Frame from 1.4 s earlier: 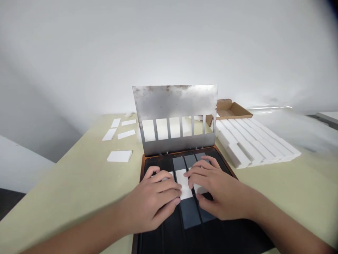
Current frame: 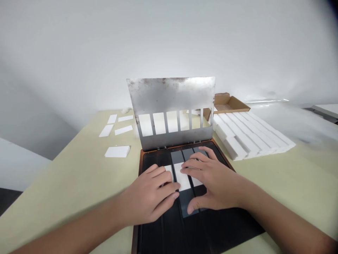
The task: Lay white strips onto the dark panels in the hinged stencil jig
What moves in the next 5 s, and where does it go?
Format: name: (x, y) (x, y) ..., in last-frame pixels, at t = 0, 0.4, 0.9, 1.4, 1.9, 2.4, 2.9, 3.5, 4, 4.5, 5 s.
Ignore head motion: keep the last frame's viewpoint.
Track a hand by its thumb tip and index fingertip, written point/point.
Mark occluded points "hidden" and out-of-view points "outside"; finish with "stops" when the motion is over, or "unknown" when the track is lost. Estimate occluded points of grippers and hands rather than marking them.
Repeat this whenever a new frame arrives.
translucent gray film strip: (183, 182) (183, 180) (181, 173) (181, 173) (181, 173) (181, 173) (180, 175) (181, 174) (180, 172) (181, 174) (181, 178)
left hand: (174, 193)/(180, 190) (178, 214)/(180, 206) (181, 206)/(186, 188) (180, 201)/(185, 183) (180, 207)/(186, 195) (177, 195)/(182, 183) (178, 196)/(180, 177) (179, 209)/(181, 195) (178, 206)/(188, 191) (177, 203)/(186, 191) (176, 200)/(185, 190)
right hand: (187, 215)/(182, 175) (184, 194)/(181, 174) (188, 173)/(178, 166) (184, 184)/(178, 167) (186, 178)/(178, 168) (183, 187)/(178, 171) (177, 196)/(175, 172) (181, 171)/(176, 171) (179, 168)/(178, 153) (180, 169)/(177, 162) (184, 170)/(189, 177)

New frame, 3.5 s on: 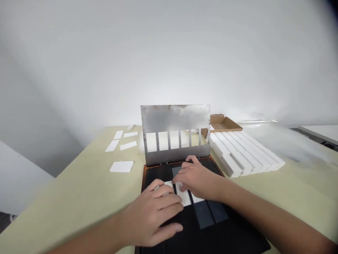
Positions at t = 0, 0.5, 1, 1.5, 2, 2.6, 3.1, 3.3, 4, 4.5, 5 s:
white rectangular strip: (183, 194) (183, 192) (183, 192) (183, 194) (183, 195) (183, 198) (194, 191) stops
translucent gray film strip: (182, 190) (182, 188) (183, 190) (183, 194) (183, 195) (183, 198) (195, 197) (197, 196) stops
left hand: (181, 225)/(182, 211) (180, 222)/(189, 207) (179, 219)/(187, 207) (178, 216)/(186, 206) (177, 216)/(185, 207) (179, 221)/(185, 208) (177, 219)/(187, 212) (188, 207)/(186, 208) (198, 216)/(201, 206) (203, 236)/(204, 215) (202, 240)/(202, 215)
right hand: (182, 187)/(177, 187) (181, 184)/(179, 170) (182, 185)/(179, 178) (185, 187)/(190, 193) (187, 190)/(190, 195) (186, 192)/(191, 197) (197, 184)/(193, 184) (199, 186)/(197, 190) (202, 202)/(193, 180) (203, 201)/(190, 177) (203, 201)/(192, 180)

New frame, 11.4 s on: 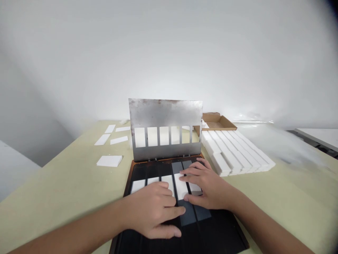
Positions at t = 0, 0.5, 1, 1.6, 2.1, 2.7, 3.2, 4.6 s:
translucent gray film strip: (182, 192) (182, 193) (182, 191) (181, 183) stops
left hand: (182, 237)/(184, 213) (181, 235)/(184, 213) (182, 224)/(184, 205) (182, 226)/(186, 213) (183, 219)/(187, 205) (180, 214)/(184, 199) (183, 216)/(188, 196) (180, 210)/(182, 193)
right hand: (185, 199)/(180, 182) (185, 200)/(179, 182) (189, 225)/(178, 181) (185, 191)/(180, 183) (187, 184)/(180, 178) (183, 197)/(179, 179) (184, 186)/(180, 178) (187, 182)/(181, 181)

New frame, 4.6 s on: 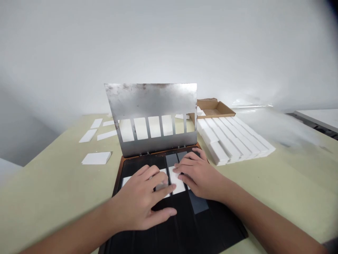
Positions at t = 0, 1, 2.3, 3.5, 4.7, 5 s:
translucent gray film strip: (176, 176) (175, 176) (178, 185) (176, 177) (175, 175) (175, 174)
left hand: (173, 207)/(175, 188) (175, 217)/(179, 195) (173, 233)/(179, 209) (177, 216)/(176, 189) (175, 211)/(175, 191) (179, 219)/(186, 198)
right hand: (181, 176)/(175, 175) (181, 171)/(177, 177) (178, 194)/(174, 175) (175, 200)/(173, 175) (176, 190)/(173, 174) (174, 182)/(173, 174)

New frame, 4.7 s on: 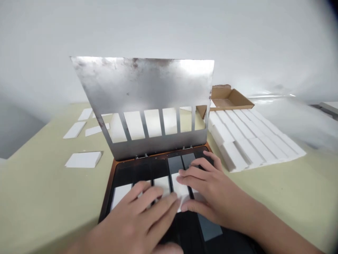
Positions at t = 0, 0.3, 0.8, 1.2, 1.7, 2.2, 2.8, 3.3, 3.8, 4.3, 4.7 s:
translucent gray film strip: (180, 187) (180, 186) (181, 191) (181, 189) (182, 190) (184, 200) (183, 200) (183, 201) (180, 192) (181, 189) (180, 188)
left hand: (181, 244)/(180, 210) (187, 253)/(195, 222) (185, 241)/(188, 206) (179, 240)/(179, 221) (183, 239)/(185, 213) outside/(185, 231) outside/(184, 231) outside/(184, 231) (179, 248)/(183, 211) outside/(191, 231) (187, 253)/(194, 214)
right hand: (181, 208)/(178, 185) (179, 196)/(178, 185) (184, 218)/(178, 187) (184, 211)/(179, 187) (188, 194)/(180, 187) (187, 205)/(179, 185) (186, 210)/(179, 185) (186, 210)/(178, 186) (181, 230)/(175, 186) (179, 196)/(178, 184) (183, 187)/(179, 185)

